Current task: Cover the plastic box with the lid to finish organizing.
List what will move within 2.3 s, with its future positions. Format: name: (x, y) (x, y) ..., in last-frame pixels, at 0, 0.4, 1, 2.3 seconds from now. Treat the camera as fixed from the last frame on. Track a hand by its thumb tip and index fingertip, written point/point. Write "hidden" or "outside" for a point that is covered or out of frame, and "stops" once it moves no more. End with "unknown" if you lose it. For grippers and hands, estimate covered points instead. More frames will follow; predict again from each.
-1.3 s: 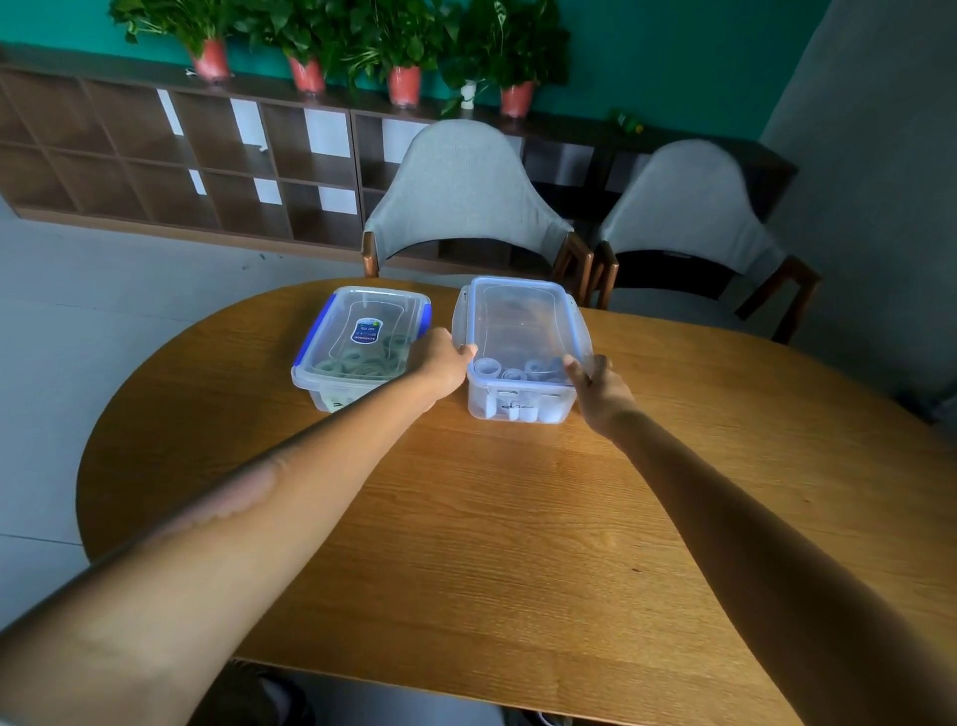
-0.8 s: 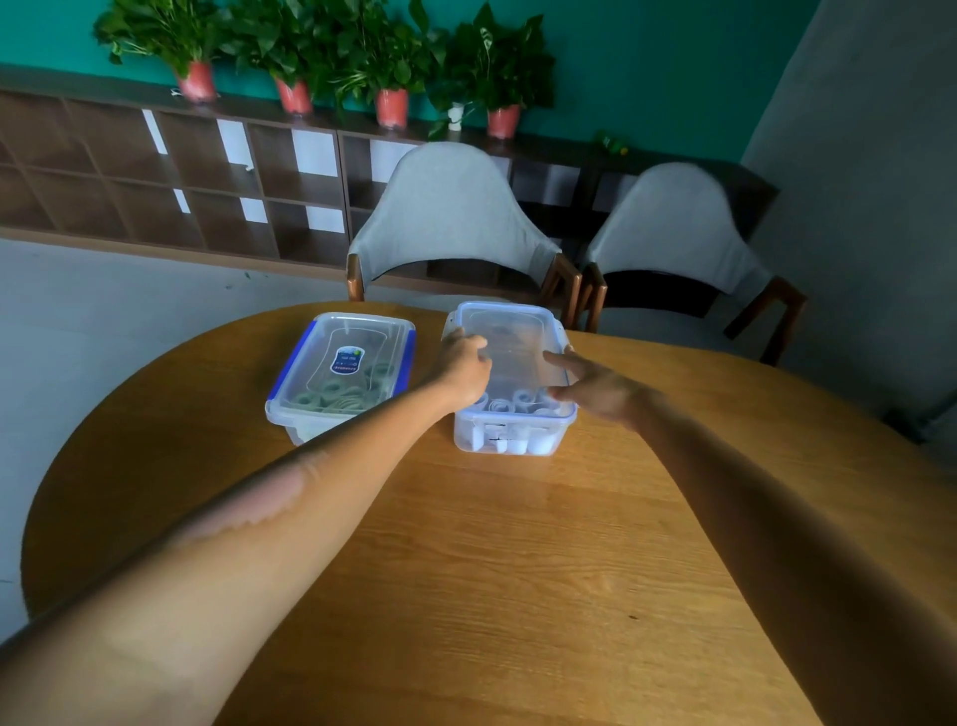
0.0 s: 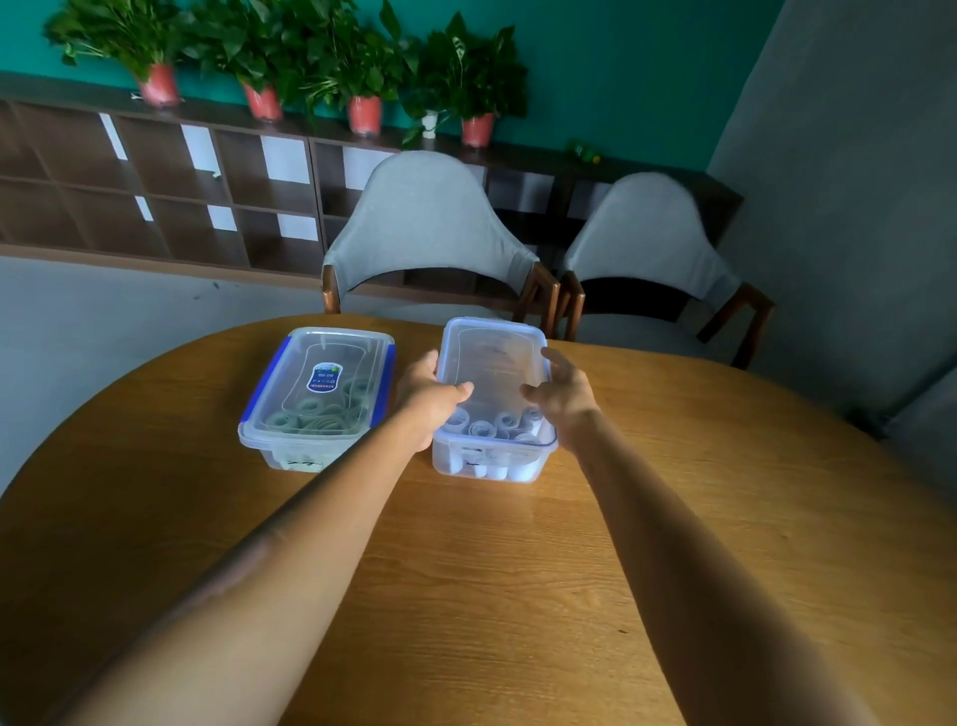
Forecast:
left hand: (470, 389)/(450, 360) (465, 388)/(458, 371) (502, 465)/(520, 405) (479, 401)/(490, 387)
right hand: (522, 393)/(544, 352) (519, 401)/(542, 346) (480, 322)/(486, 328) (487, 339)/(492, 324)

